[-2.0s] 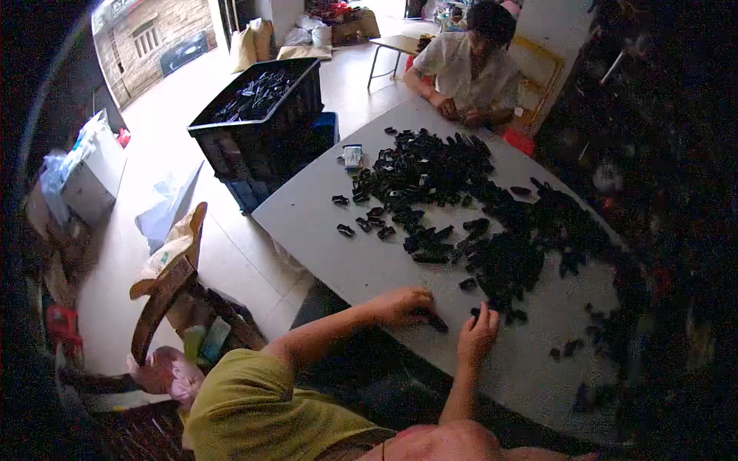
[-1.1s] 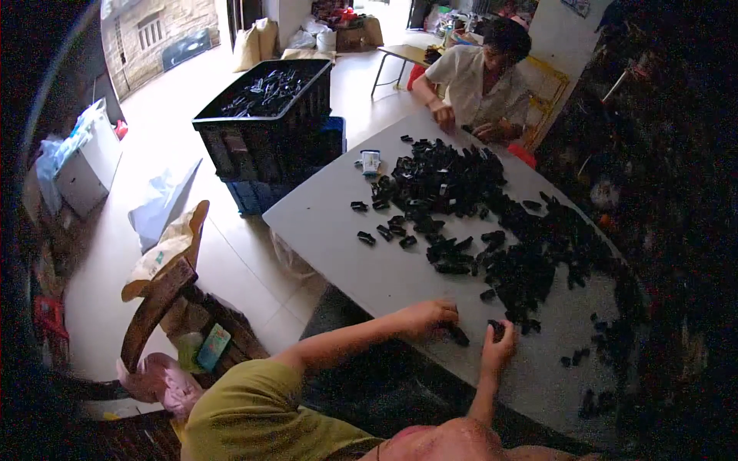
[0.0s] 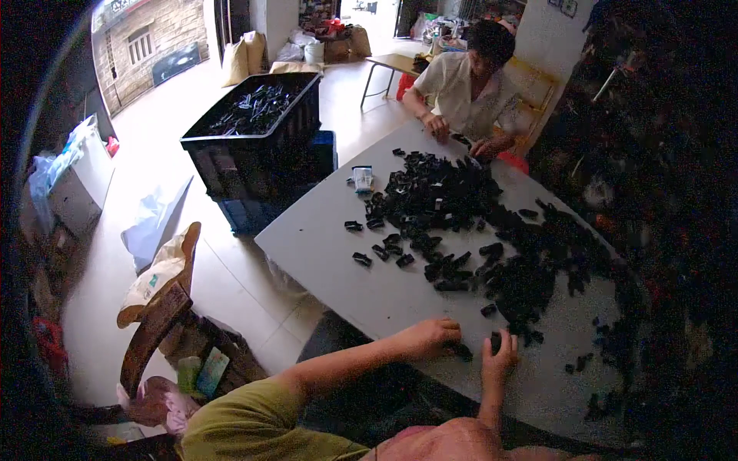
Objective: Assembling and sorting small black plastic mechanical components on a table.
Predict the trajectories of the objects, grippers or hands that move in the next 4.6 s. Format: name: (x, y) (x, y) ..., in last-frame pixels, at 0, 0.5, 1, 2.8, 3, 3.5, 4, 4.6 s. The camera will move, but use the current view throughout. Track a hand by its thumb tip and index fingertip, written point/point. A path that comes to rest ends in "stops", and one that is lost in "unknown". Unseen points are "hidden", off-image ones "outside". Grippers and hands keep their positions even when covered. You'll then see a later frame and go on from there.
left hand: (447, 354)/(459, 341) (449, 355)/(456, 344) (446, 355)/(458, 343) (445, 354)/(456, 344) (444, 353)/(456, 343) (443, 353)/(456, 342) (443, 357)/(456, 348) (439, 314)/(440, 305)

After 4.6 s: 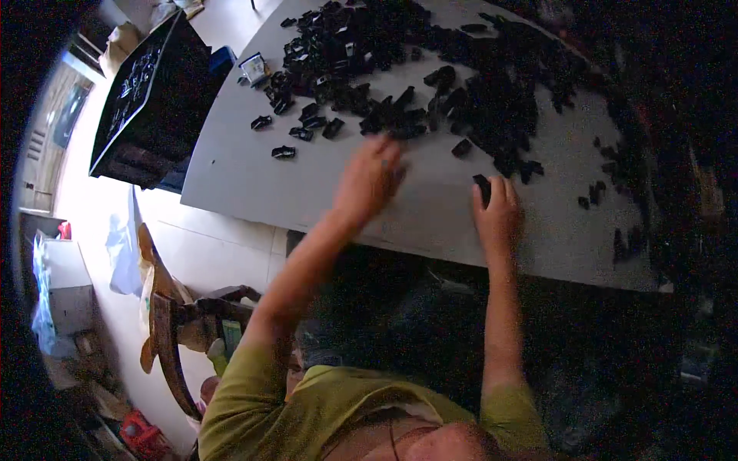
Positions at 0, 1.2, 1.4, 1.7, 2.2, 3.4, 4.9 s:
small black plastic cap: (482, 188) (449, 210) hidden hidden hidden hidden hidden
long black plastic clip body: hidden hidden hidden hidden (421, 162) (435, 170) (443, 174)
small black plastic cap: (461, 148) (461, 148) (464, 148) (465, 172) (469, 170) (455, 185) hidden
long black plastic clip body: hidden hidden hidden hidden (436, 126) (436, 126) (439, 145)
left hand: (403, 174)/(400, 162) (410, 204)/(414, 192) (410, 157)/(411, 146) (402, 129)/(401, 118) (416, 172)/(419, 159) (416, 182)/(423, 170) (418, 163)/(423, 153)
right hand: (477, 186)/(490, 180) (438, 211)/(440, 192) (472, 162)/(463, 143) (459, 172)/(460, 154) (461, 172)/(471, 160) (438, 187)/(446, 173) (456, 158)/(464, 145)

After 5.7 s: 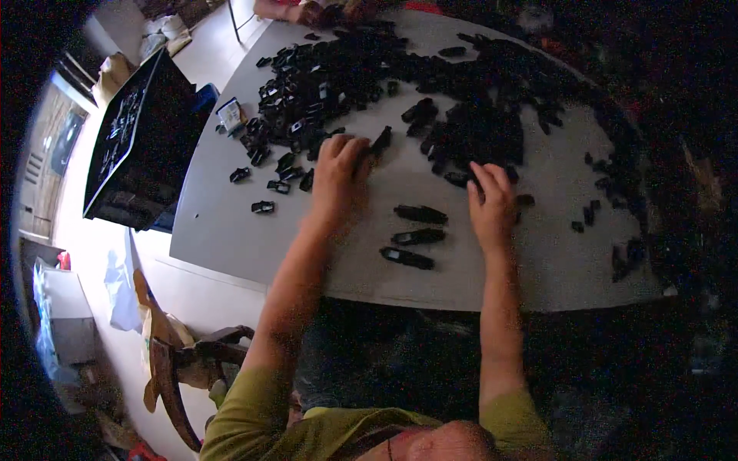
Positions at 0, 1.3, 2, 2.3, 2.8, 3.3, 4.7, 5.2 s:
long black plastic clip body: (378, 144) (425, 198) (426, 197) (418, 220) (418, 220) (418, 220) (418, 220) hidden
long black plastic clip body: hidden hidden (462, 184) (462, 184) (434, 197) (435, 195) (434, 200) (426, 224)
small black plastic cap: hidden hidden (496, 206) (495, 208) (455, 190) (472, 200) (470, 208) hidden
left hand: (366, 160)/(366, 143) (411, 203)/(418, 188) (414, 205)/(417, 191) (427, 201)/(432, 186) (421, 201)/(421, 186) (420, 200)/(420, 187) (417, 202)/(418, 190) (416, 208)/(416, 197)
right hand: (475, 180)/(477, 165) (452, 198)/(449, 180) (431, 209)/(434, 189) (496, 202)/(504, 186) (458, 195)/(461, 176) (459, 204)/(462, 189) (455, 209)/(457, 191) (497, 181)/(508, 172)

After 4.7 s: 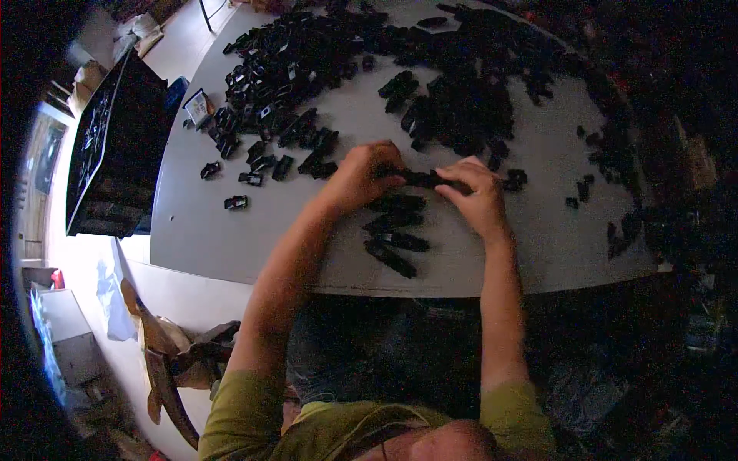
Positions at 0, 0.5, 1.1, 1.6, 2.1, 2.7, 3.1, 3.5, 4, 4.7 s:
long black plastic clip body: (417, 179) (410, 204) (410, 200) (410, 200) hidden hidden hidden hidden hidden hidden
long black plastic clip body: hidden hidden (345, 139) (411, 168) (398, 188) hidden hidden hidden hidden hidden
small black plastic cap: hidden (502, 162) (470, 156) (443, 175) hidden hidden hidden hidden hidden hidden
small black plastic cap: hidden hidden hidden (503, 187) (503, 187) (504, 185) (471, 177) (447, 139) (404, 177) (422, 187)
long black plastic clip body: hidden hidden hidden hidden hidden hidden hidden (380, 145) (379, 150) (393, 178)
left hand: (399, 182)/(400, 169) (399, 188)/(398, 176) (348, 142)/(338, 127) (393, 174)/(398, 159) (398, 190)/(401, 177) (329, 164)/(332, 146) (417, 121)/(422, 97) (378, 146)/(379, 125) (368, 153)/(371, 139) (381, 183)/(390, 167)
right hand: (441, 187)/(441, 168) (484, 156)/(496, 145) (463, 161)/(473, 141) (429, 176)/(434, 160) (405, 198)/(410, 170) (491, 208)/(499, 189) (478, 177)/(477, 161) (440, 146)/(437, 130) (401, 178)/(401, 157) (409, 186)/(412, 166)

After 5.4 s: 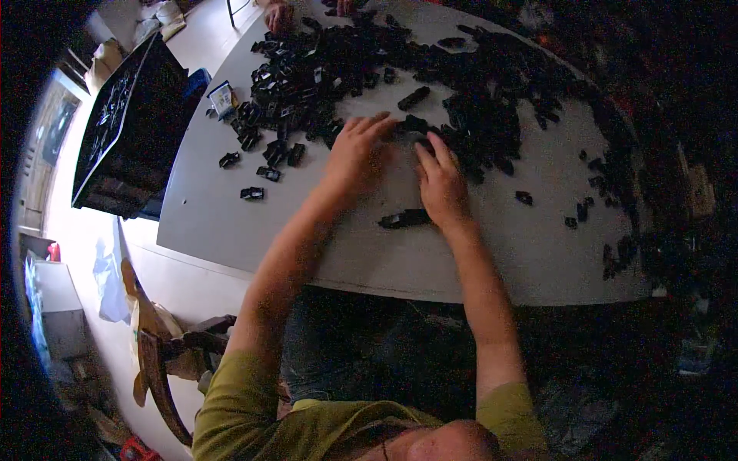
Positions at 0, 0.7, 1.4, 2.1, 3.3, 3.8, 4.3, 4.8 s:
long black plastic clip body: (386, 127) (405, 178) (407, 190) (423, 197) stops
long black plastic clip body: hidden (424, 129) (424, 129) (403, 155) (409, 209) stops
long black plastic clip body: (413, 98) (413, 98) (413, 98) (413, 98) (413, 98) (401, 136) (420, 167) (425, 175)
small black plastic cap: (524, 198) (524, 198) (524, 198) (524, 198) (524, 198) (522, 195) (475, 163) (453, 166)
left hand: (392, 153)/(396, 131) (396, 185)/(399, 171) (393, 192)/(399, 178) (400, 157)/(408, 143) (409, 149)/(413, 137) (389, 147)/(398, 139) (403, 166)/(414, 154) (417, 179)/(422, 165)
right hand: (420, 166)/(419, 145) (426, 185)/(431, 170) (418, 186)/(422, 172) (448, 176)/(449, 159) (453, 173)/(457, 157) (523, 193)/(528, 183) (467, 165)/(468, 150) (454, 182)/(453, 159)

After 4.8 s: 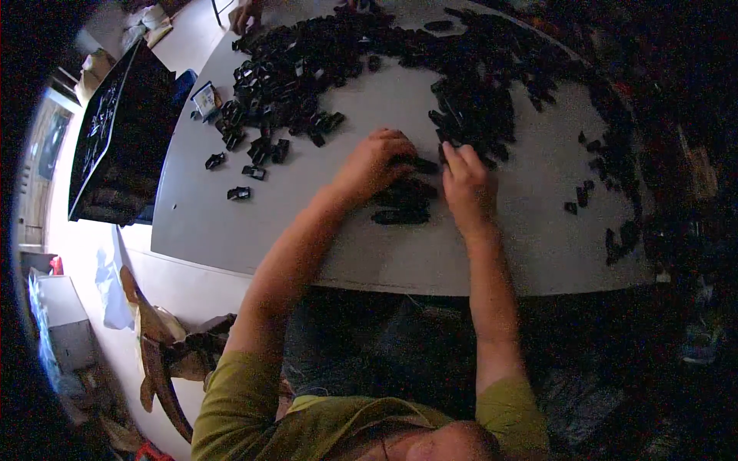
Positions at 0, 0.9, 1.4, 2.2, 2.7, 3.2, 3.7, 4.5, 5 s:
long black plastic clip body: (415, 164) (414, 162) (411, 164) (412, 164) (411, 158) (399, 168) (409, 162) (406, 162) (393, 165)
small black plastic cap: hidden hidden hidden hidden hidden hidden (443, 157) (419, 137) (417, 147)
left hand: (408, 168)/(413, 153) (409, 168)/(414, 155) (409, 170)/(415, 156) (407, 171)/(413, 157) (404, 170)/(410, 156) (396, 178)/(407, 162) (393, 167)/(398, 154) (390, 165)/(393, 152) (375, 167)/(380, 156)
right hand: (447, 169)/(445, 146) (437, 172)/(434, 153) (439, 169)/(442, 158) (430, 172)/(433, 158) (429, 160)/(435, 153) (430, 145)/(435, 137) (438, 156)/(437, 141) (429, 144)/(430, 126) (415, 151)/(418, 134)

